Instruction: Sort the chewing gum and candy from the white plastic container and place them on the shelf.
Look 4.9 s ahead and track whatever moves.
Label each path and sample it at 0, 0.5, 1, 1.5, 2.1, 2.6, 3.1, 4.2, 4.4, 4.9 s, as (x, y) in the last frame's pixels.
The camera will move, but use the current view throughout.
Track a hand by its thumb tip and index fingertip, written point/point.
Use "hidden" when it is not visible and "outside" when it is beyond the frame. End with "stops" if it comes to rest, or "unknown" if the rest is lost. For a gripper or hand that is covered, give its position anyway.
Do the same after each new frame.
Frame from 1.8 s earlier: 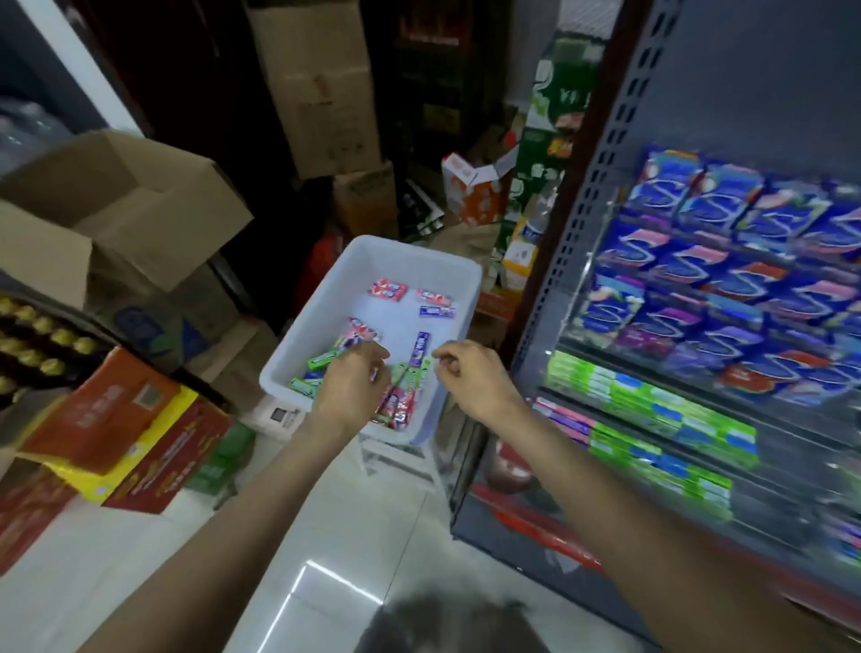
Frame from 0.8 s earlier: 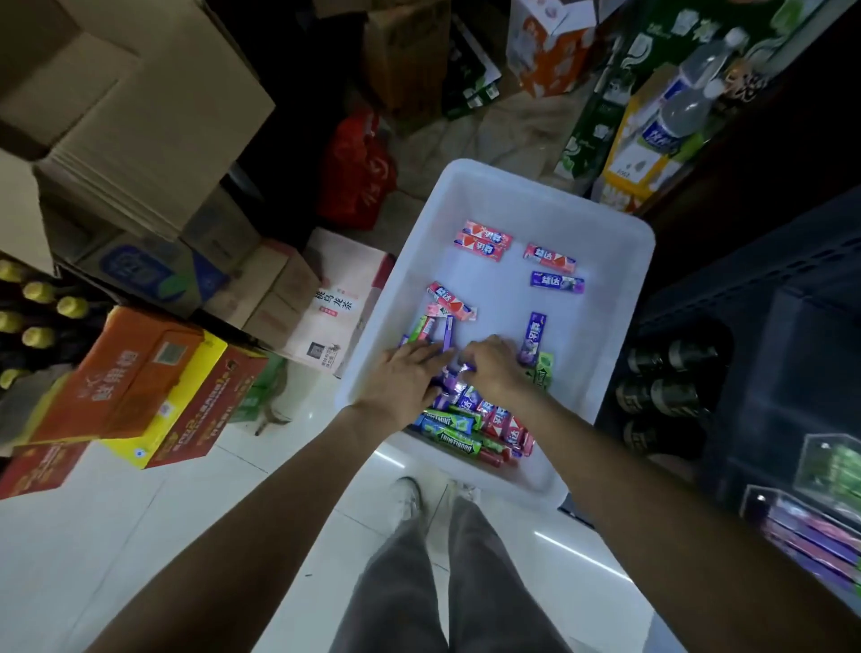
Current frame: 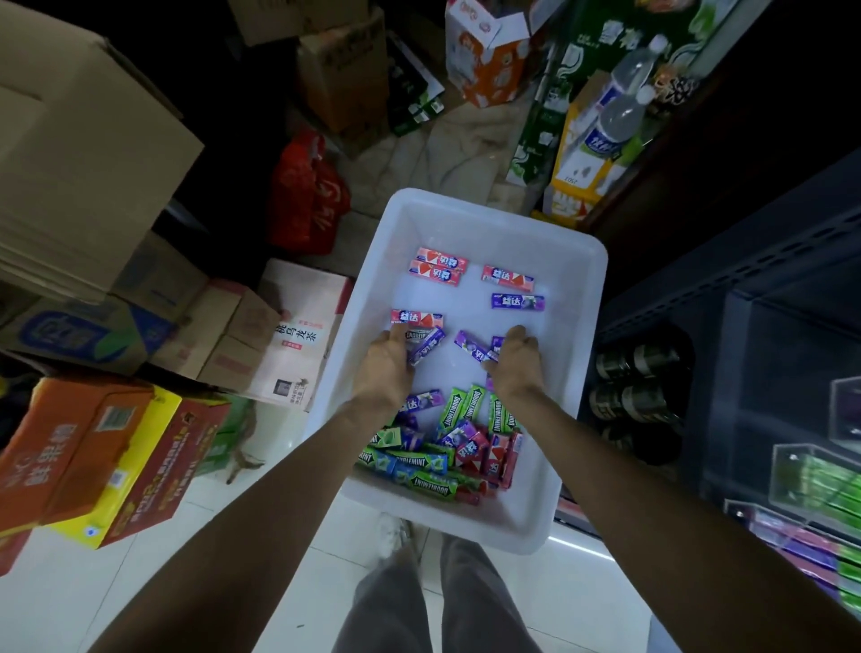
purple gum pack: (425, 346) (415, 343) (529, 328) outside outside outside outside outside outside outside
purple gum pack: (475, 347) (450, 335) (576, 273) outside outside outside outside outside stops
purple gum pack: (496, 349) (462, 365) (563, 365) outside outside outside outside outside outside outside
left hand: (402, 359)/(405, 330) (406, 367)/(407, 362) (530, 350)/(546, 329) outside outside outside outside outside outside outside
right hand: (492, 353)/(513, 339) (449, 354)/(464, 349) (563, 337)/(552, 322) outside outside outside outside outside outside outside

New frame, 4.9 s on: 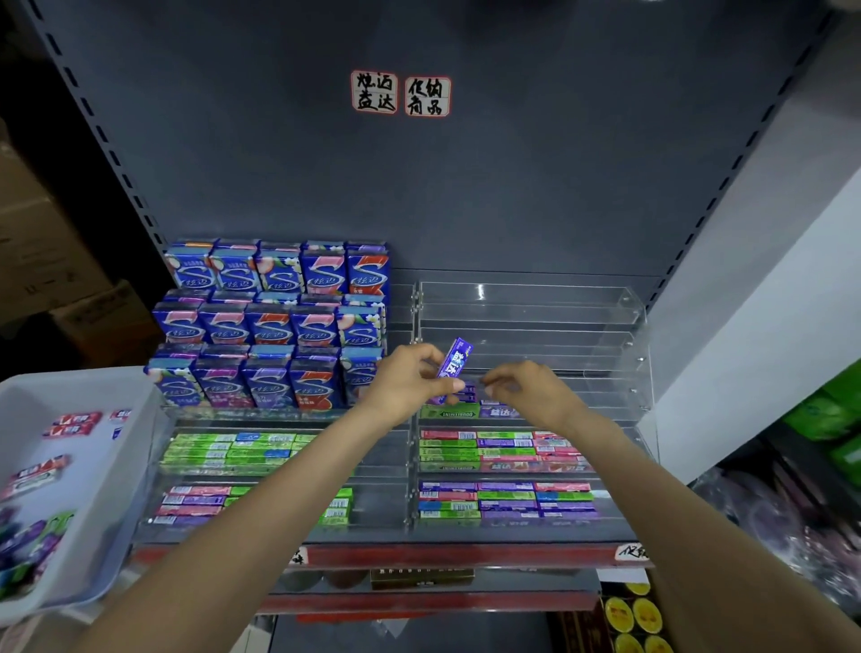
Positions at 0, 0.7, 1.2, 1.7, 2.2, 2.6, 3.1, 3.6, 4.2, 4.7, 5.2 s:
purple gum pack: (453, 364) (509, 382) (504, 400) (496, 399) (494, 399) (492, 399) (491, 397) (475, 394) (488, 400) stops
left hand: (464, 387)/(454, 375) (456, 408)/(466, 374) (433, 401)/(463, 375) (439, 404)/(460, 379) (436, 405)/(459, 384) (437, 409)/(460, 386) (451, 391)/(461, 367) (417, 400)/(428, 374) (411, 406)/(414, 347) (413, 406)/(416, 351) (415, 403)/(419, 355)
right hand: (485, 386)/(479, 377) (518, 379)/(508, 372) (493, 416)/(492, 392) (494, 411)/(488, 383) (493, 410)/(488, 384) (486, 411)/(481, 382) (485, 407)/(484, 375) (466, 410)/(468, 377) (487, 413)/(479, 386) (481, 411)/(475, 380) (485, 413)/(482, 379)

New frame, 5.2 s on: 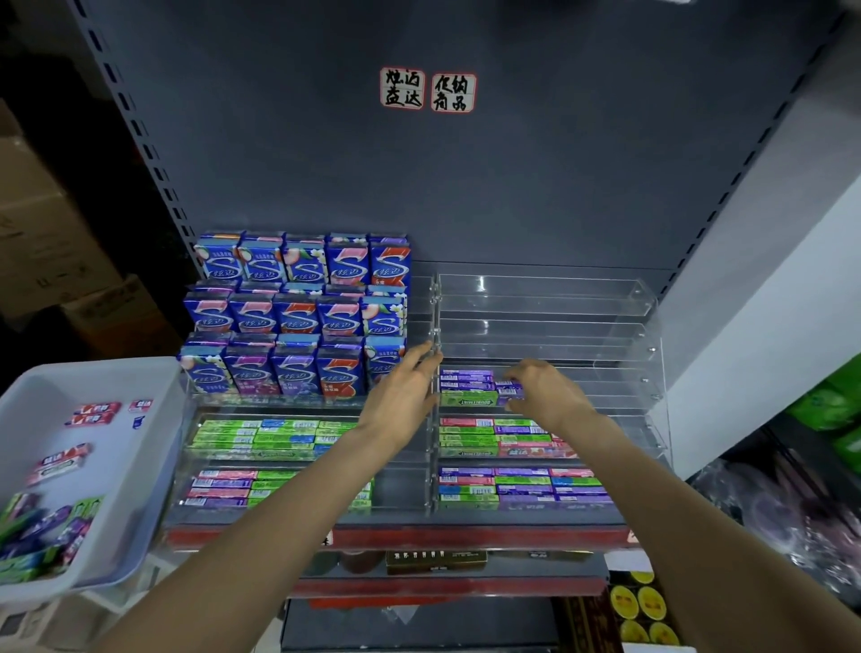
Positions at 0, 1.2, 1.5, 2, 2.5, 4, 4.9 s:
purple gum pack: hidden hidden hidden hidden hidden outside (359, 387)
purple gum pack: hidden hidden hidden hidden hidden (17, 436) (413, 375)
left hand: (437, 390)/(440, 344) (435, 394)/(437, 348) (435, 388)/(439, 350) (305, 371)/(310, 362) outside/(19, 472) outside (354, 384)/(355, 355)
right hand: (503, 401)/(500, 369) (499, 399)/(492, 372) (500, 401)/(494, 369) (353, 376)/(348, 359) (57, 462)/(62, 456) (49, 440)/(41, 434) (424, 385)/(417, 368)

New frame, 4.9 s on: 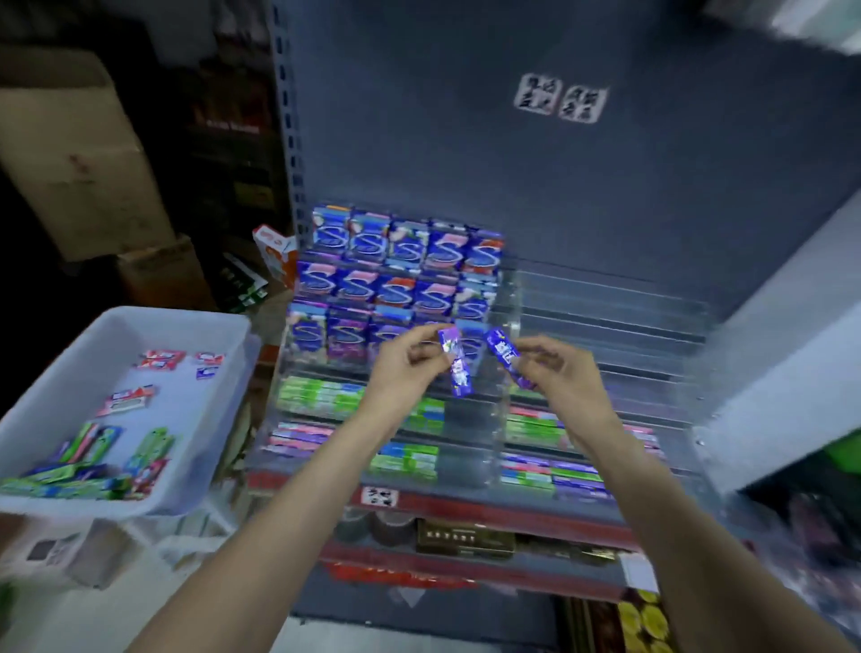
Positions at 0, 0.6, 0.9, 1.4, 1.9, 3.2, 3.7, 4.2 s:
purple gum pack: (455, 361) (577, 357) (574, 360) (570, 360) (577, 361) (618, 376) (600, 370) (574, 369)
purple gum pack: (507, 355) (607, 365) (582, 377) (567, 381) (576, 383) stops
left hand: (451, 357)/(454, 331) (565, 353)/(560, 341) (561, 357)/(558, 345) (550, 357)/(555, 341) (554, 359)/(559, 345) (567, 388)/(573, 365) (563, 380)/(560, 356) (347, 343)/(344, 344)
right hand: (512, 368)/(505, 352) (624, 367)/(608, 353) (602, 380)/(582, 364) (585, 378)/(568, 367) (589, 367)/(574, 360) (625, 381)/(625, 383) (594, 383)/(593, 367) (375, 359)/(375, 356)

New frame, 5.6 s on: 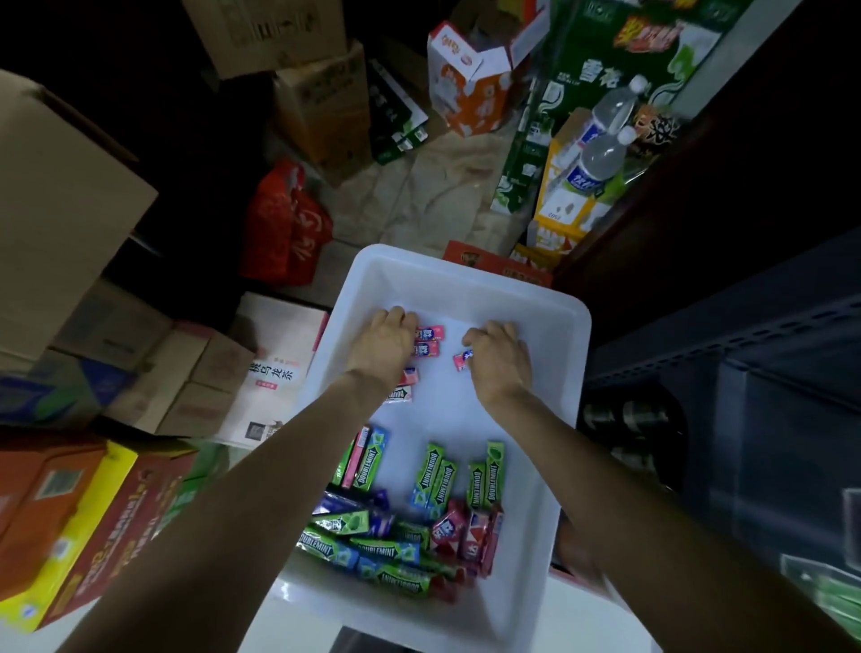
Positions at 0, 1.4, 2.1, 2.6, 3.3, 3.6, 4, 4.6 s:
pink gum pack: (426, 333) (344, 363) (316, 391) (305, 404) (395, 445) outside outside outside
pink gum pack: (424, 349) (357, 370) (328, 398) (320, 413) (431, 476) outside outside outside
pink gum pack: (464, 358) (397, 389) (397, 407) (397, 415) (557, 561) outside outside hidden
pink gum pack: (405, 377) (383, 401) (384, 413) (382, 413) (510, 472) outside outside outside
left hand: (404, 341)/(410, 315) (350, 381)/(333, 379) (327, 408)/(310, 400) (320, 418)/(304, 411) (441, 477)/(436, 476) outside outside outside
right hand: (481, 350)/(469, 334) (390, 395)/(384, 380) (396, 419)/(417, 395) (387, 436)/(409, 419) (524, 549)/(515, 494) outside unknown

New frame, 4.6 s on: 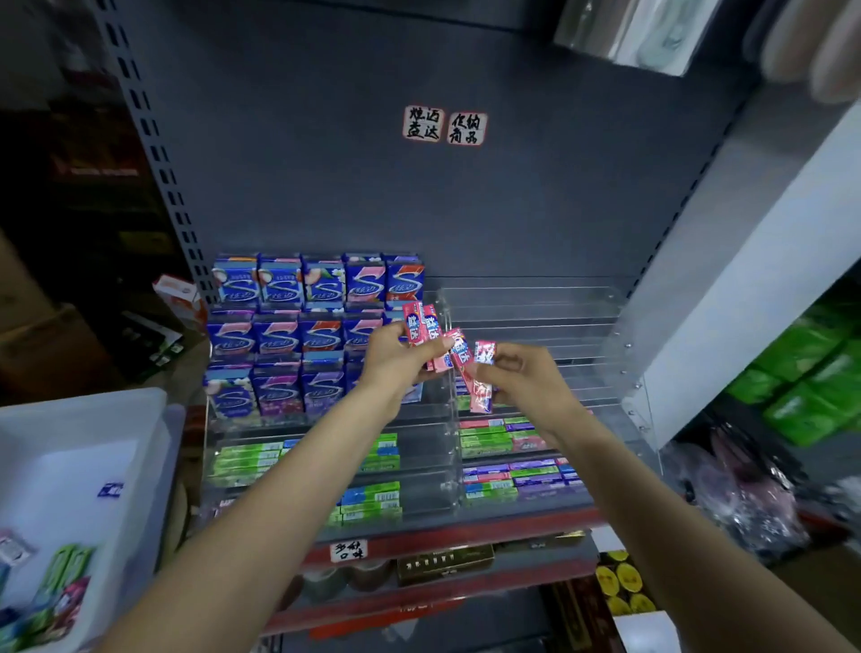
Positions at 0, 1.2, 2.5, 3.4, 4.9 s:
pink gum pack: (416, 330) (495, 344) (536, 337) (532, 352) (530, 357)
pink gum pack: (433, 335) (512, 348) (553, 341) (546, 357) (562, 380)
pink gum pack: (482, 376) (565, 392) stops
pink gum pack: (460, 357) (542, 366) (582, 355) (561, 388) (564, 389)
left hand: (451, 340)/(438, 333) (525, 347)/(514, 343) (566, 341)/(555, 340) (559, 357)/(542, 348) (531, 365)/(525, 358)
right hand: (466, 368)/(467, 366) (563, 387)/(553, 391) (585, 354)/(573, 344) (563, 381)/(550, 373) (565, 372)/(550, 372)

